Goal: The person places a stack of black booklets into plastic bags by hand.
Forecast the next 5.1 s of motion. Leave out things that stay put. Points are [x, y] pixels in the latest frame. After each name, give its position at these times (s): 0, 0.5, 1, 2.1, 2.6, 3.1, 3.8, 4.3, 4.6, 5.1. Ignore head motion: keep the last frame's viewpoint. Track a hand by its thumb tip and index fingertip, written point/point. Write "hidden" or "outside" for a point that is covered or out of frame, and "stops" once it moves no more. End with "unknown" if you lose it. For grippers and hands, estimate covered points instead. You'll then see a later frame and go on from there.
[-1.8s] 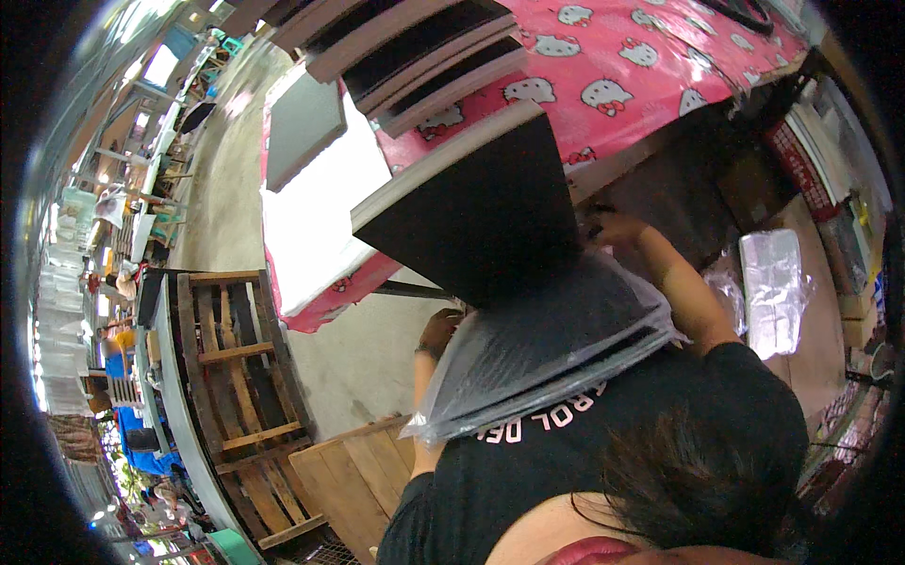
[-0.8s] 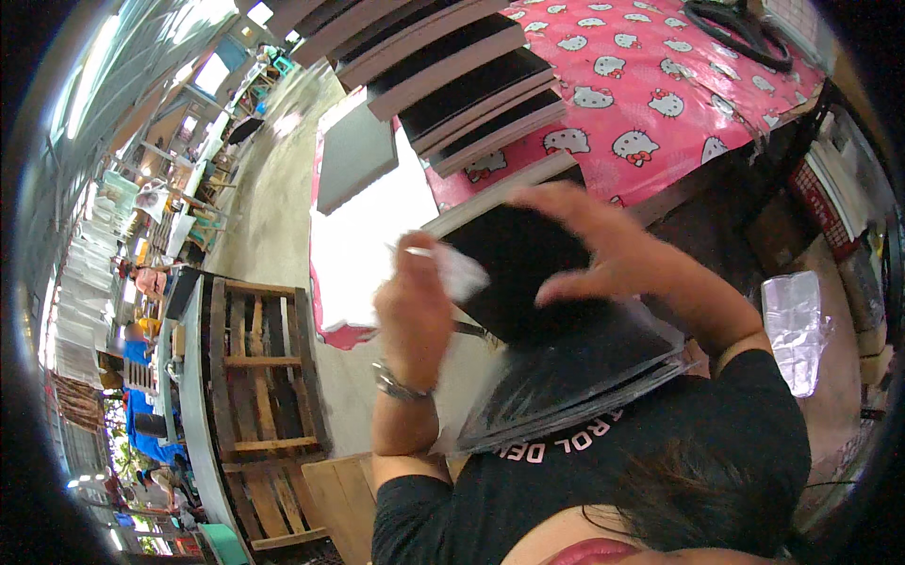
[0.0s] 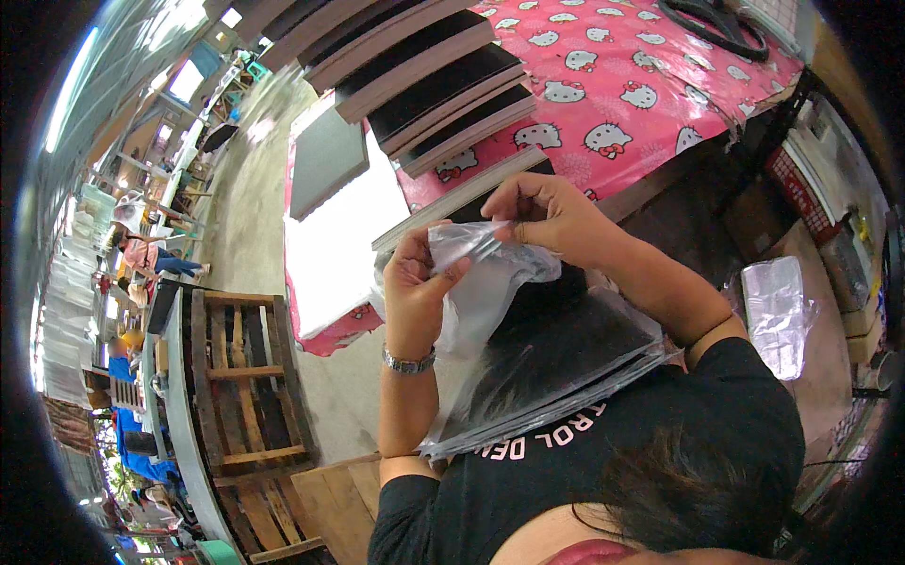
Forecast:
clear plastic bag: [481, 278] [466, 278] [468, 276] [504, 317] [561, 260] [544, 255] [503, 242] [560, 310] [542, 344] [554, 346]
black and white booklet sheet: [460, 212] [460, 212] [460, 212] [460, 212] [460, 212] [460, 212] [502, 231] [562, 310] [540, 345] [554, 346]
left hand: [467, 261]/[450, 224] [473, 254]/[472, 247] [469, 237]/[454, 229] [441, 376]/[450, 382] [452, 360]/[455, 350] [408, 357]/[412, 344] [388, 286]/[362, 256] [407, 388]/[407, 393] [463, 359]/[467, 364] [415, 356]/[411, 331]
right hand: [498, 234]/[493, 214] [485, 239]/[497, 236] [486, 222]/[490, 222] [599, 240]/[587, 253] [613, 198]/[600, 211] [599, 195]/[570, 200] [565, 196]/[540, 153] [615, 288]/[598, 276] [598, 292]/[587, 285] [596, 264]/[594, 263]

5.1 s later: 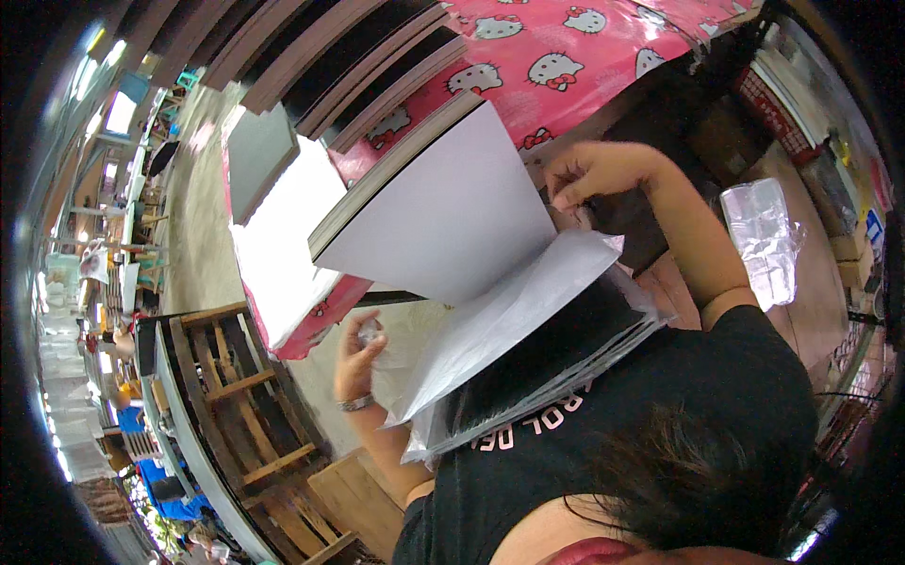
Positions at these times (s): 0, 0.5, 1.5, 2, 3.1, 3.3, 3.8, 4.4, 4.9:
clear plastic bag: [385, 360] [330, 357] [322, 428] [444, 366] [484, 274] [439, 222] [509, 297] [515, 329] [504, 347]
black and white booklet sheet: [445, 219] [445, 219] [445, 219] [445, 219] [445, 219] [441, 223] [483, 276] [516, 329] [504, 347]
left hand: [385, 341]/[376, 314] [379, 284]/[354, 219] [350, 243]/[355, 232] [346, 328]/[357, 306] [353, 332]/[361, 304] [327, 296]/[319, 275] [359, 358]/[342, 343] [450, 325]/[451, 328] [413, 324]/[415, 324]
right hand: [562, 209]/[561, 208] [422, 216]/[388, 183] [452, 282]/[430, 271] [521, 217]/[504, 209] [549, 130]/[536, 140] [514, 144]/[490, 114] [564, 204]/[544, 198] [569, 234]/[559, 230] [575, 302]/[537, 310]

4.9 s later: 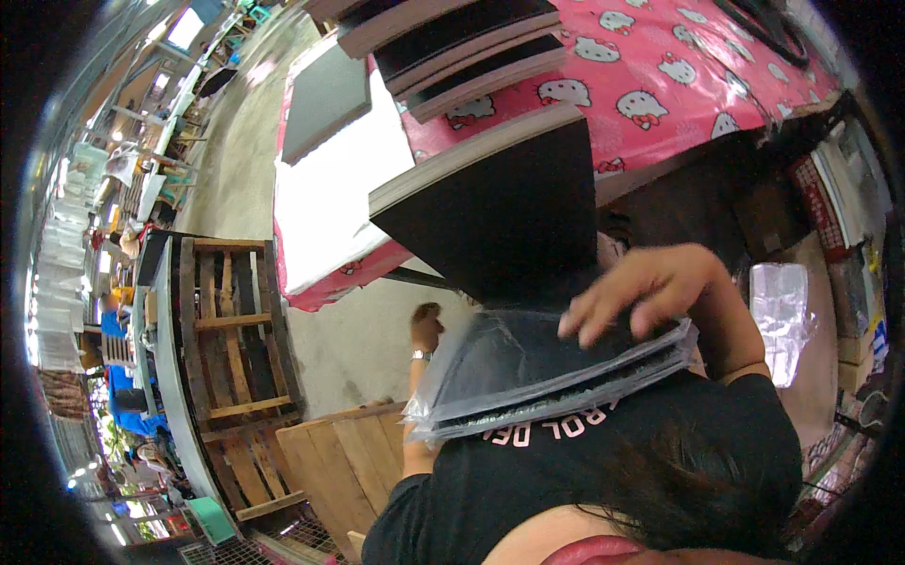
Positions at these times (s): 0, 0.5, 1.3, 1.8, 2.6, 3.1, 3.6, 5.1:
clear plastic bag: hidden [344, 192] [466, 296] [584, 282] [534, 252] [517, 237] [524, 236] [503, 321]
left hand: [432, 307]/[434, 308] [336, 204]/[336, 202] [386, 272]/[376, 265] [537, 193]/[512, 177] [493, 206]/[490, 184] [444, 192]/[439, 182] [464, 196]/[440, 178] [404, 355]/[402, 318]
right hand: [621, 326]/[581, 325] [561, 270]/[542, 253] [559, 238]/[559, 225] [477, 224]/[485, 208] [505, 192]/[512, 183] [507, 185]/[509, 178] [517, 155]/[529, 151] [622, 275]/[612, 276]

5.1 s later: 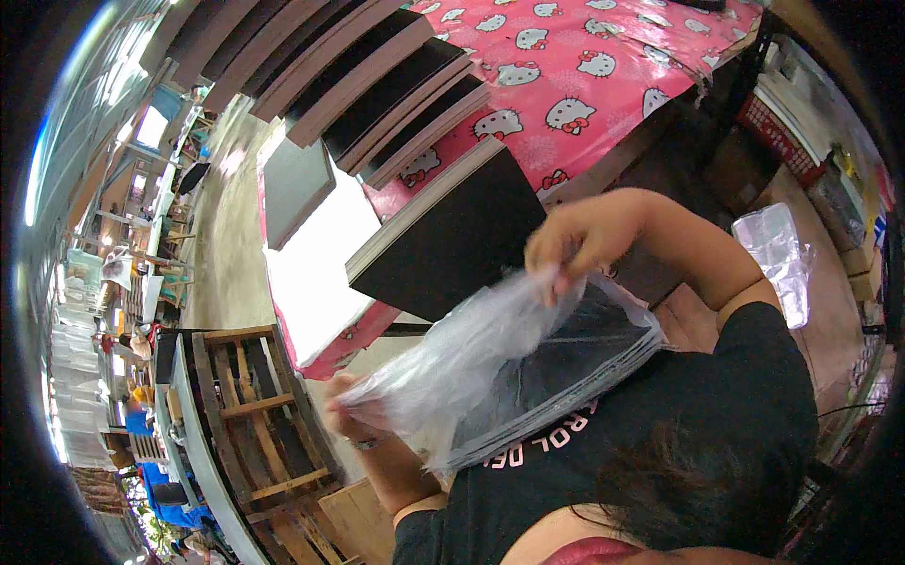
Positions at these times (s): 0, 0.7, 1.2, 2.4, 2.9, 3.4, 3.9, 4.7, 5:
clear plastic bag: [452, 350] [466, 308] [464, 280] [512, 328] [506, 351] [540, 356] stops
clear plastic bag: hidden hidden hidden hidden [356, 414] [444, 329] [463, 303] [473, 344] [512, 301]
black and white booklet sheet: [455, 240] [455, 240] [455, 240] [512, 328] [506, 351] [540, 356] stops
left hand: [405, 403]/[396, 371] [362, 362]/[363, 335] [351, 356]/[358, 331] [450, 357]/[453, 358] [296, 413]/[288, 407] [438, 315]/[420, 272] [431, 295]/[407, 270] [355, 379]/[394, 376] [443, 385]/[450, 369]
right hand: [565, 281]/[562, 284] [556, 242]/[551, 247] [538, 186]/[516, 176] [584, 273]/[578, 269] [564, 311]/[545, 321] [460, 301]/[414, 224] [453, 259]/[454, 256] [555, 281]/[558, 290] [549, 214]/[540, 228]

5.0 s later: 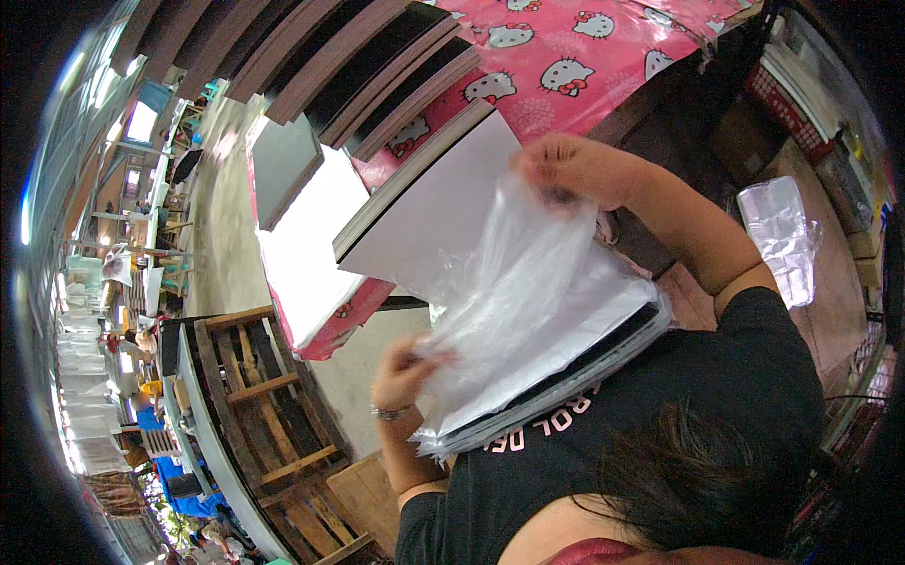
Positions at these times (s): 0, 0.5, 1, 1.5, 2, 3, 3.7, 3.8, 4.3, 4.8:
clear plastic bag: [509, 275] [465, 299] [453, 239] [485, 304] [532, 332] [530, 348] stops
clear plastic bag: hidden hidden hidden hidden hidden [440, 327] [432, 307] [446, 305] [477, 273] [438, 297]
black and white booklet sheet: [445, 212] [445, 212] [456, 227] [483, 294] [532, 332] [530, 348] stops
left hand: [440, 365]/[448, 346] [386, 353]/[389, 324] [346, 314]/[346, 287] [365, 357]/[350, 340] [458, 333]/[463, 325] [425, 290]/[368, 243] [432, 268]/[406, 252] [424, 269]/[415, 266] [392, 349]/[400, 323] [370, 354]/[379, 336]
right hand: [546, 182]/[537, 197] [552, 230]/[557, 226] [529, 154]/[504, 130] [567, 226]/[559, 227] [586, 235]/[577, 230] [432, 283]/[390, 240] [414, 239]/[422, 235] [415, 247]/[425, 245] [520, 199]/[509, 209] [543, 230]/[537, 228]

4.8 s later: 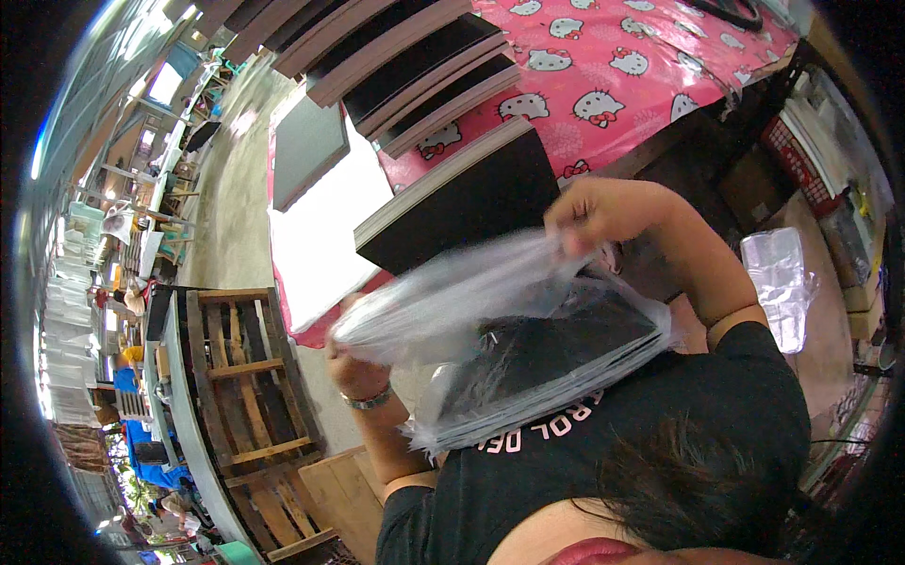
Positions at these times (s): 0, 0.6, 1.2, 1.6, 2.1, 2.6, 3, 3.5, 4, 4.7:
clear plastic bag: [455, 297] [533, 269] [465, 234] [525, 324] [520, 309] [528, 339] [526, 353] stops
clear plastic bag: hidden hidden hidden hidden hidden [332, 241] [329, 235] [332, 233] [321, 200] [421, 312]
black and white booklet sheet: [474, 205] [474, 205] [481, 237] [522, 310] [520, 309] [528, 339] [526, 353] stops
left hand: [378, 344]/[389, 327] [425, 358]/[442, 338] [380, 281]/[351, 250] [404, 375]/[411, 374] [469, 343]/[473, 348] [353, 268]/[349, 264] [347, 266]/[346, 263] [323, 255]/[321, 253] [261, 226]/[263, 229] [367, 327]/[352, 312]
right hand: [565, 247]/[559, 244] [575, 159]/[583, 176] [566, 171]/[528, 128] [618, 270]/[600, 258] [594, 260]/[584, 255] [563, 308]/[552, 309] [543, 256]/[524, 245] [520, 265]/[497, 252] [499, 222]/[482, 213] [447, 281]/[420, 263]

